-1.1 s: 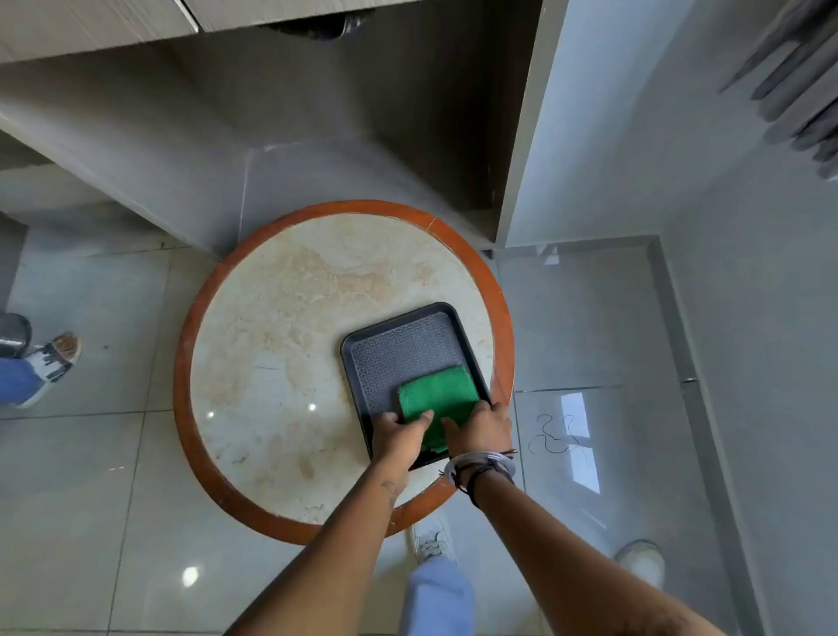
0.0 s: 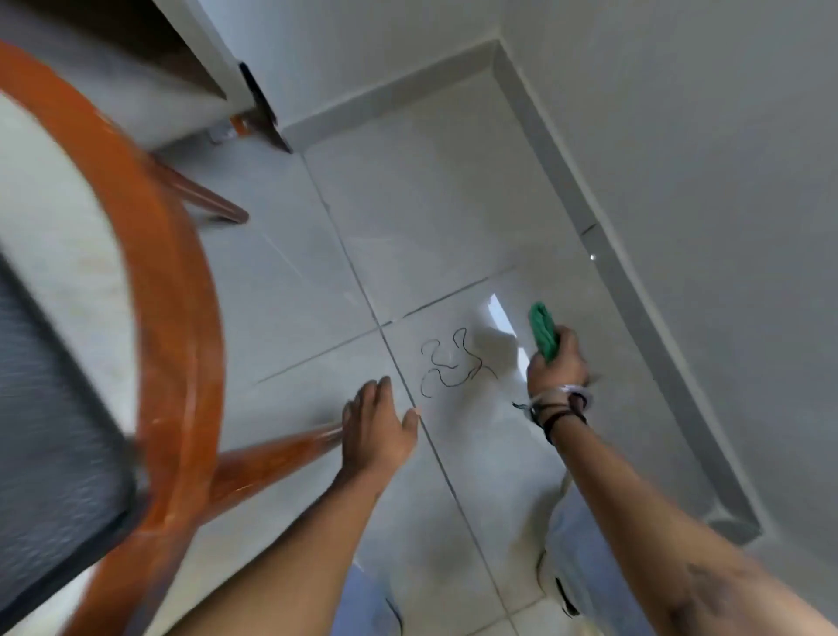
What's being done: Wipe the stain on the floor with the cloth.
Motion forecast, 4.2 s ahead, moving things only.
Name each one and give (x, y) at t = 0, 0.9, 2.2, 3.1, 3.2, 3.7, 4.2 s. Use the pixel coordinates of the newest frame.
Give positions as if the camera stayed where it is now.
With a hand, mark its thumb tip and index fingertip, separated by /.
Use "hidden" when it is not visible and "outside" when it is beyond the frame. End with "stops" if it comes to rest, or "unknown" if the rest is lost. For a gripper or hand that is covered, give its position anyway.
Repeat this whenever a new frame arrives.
folded green cloth: (543, 332) (521, 348) (453, 396) (447, 379) (467, 369) (503, 351) (453, 387)
left hand: (414, 406)/(383, 378) (392, 423)/(385, 356) (387, 428)/(376, 357) (382, 423)/(377, 356) (384, 422)/(378, 356) (403, 420)/(380, 356) (391, 411)/(378, 359)
right hand: (535, 358)/(539, 331) (473, 360)/(524, 348) (463, 437)/(455, 397) (445, 427)/(439, 384) (465, 390)/(479, 355) (471, 375)/(499, 344) (467, 420)/(457, 399)

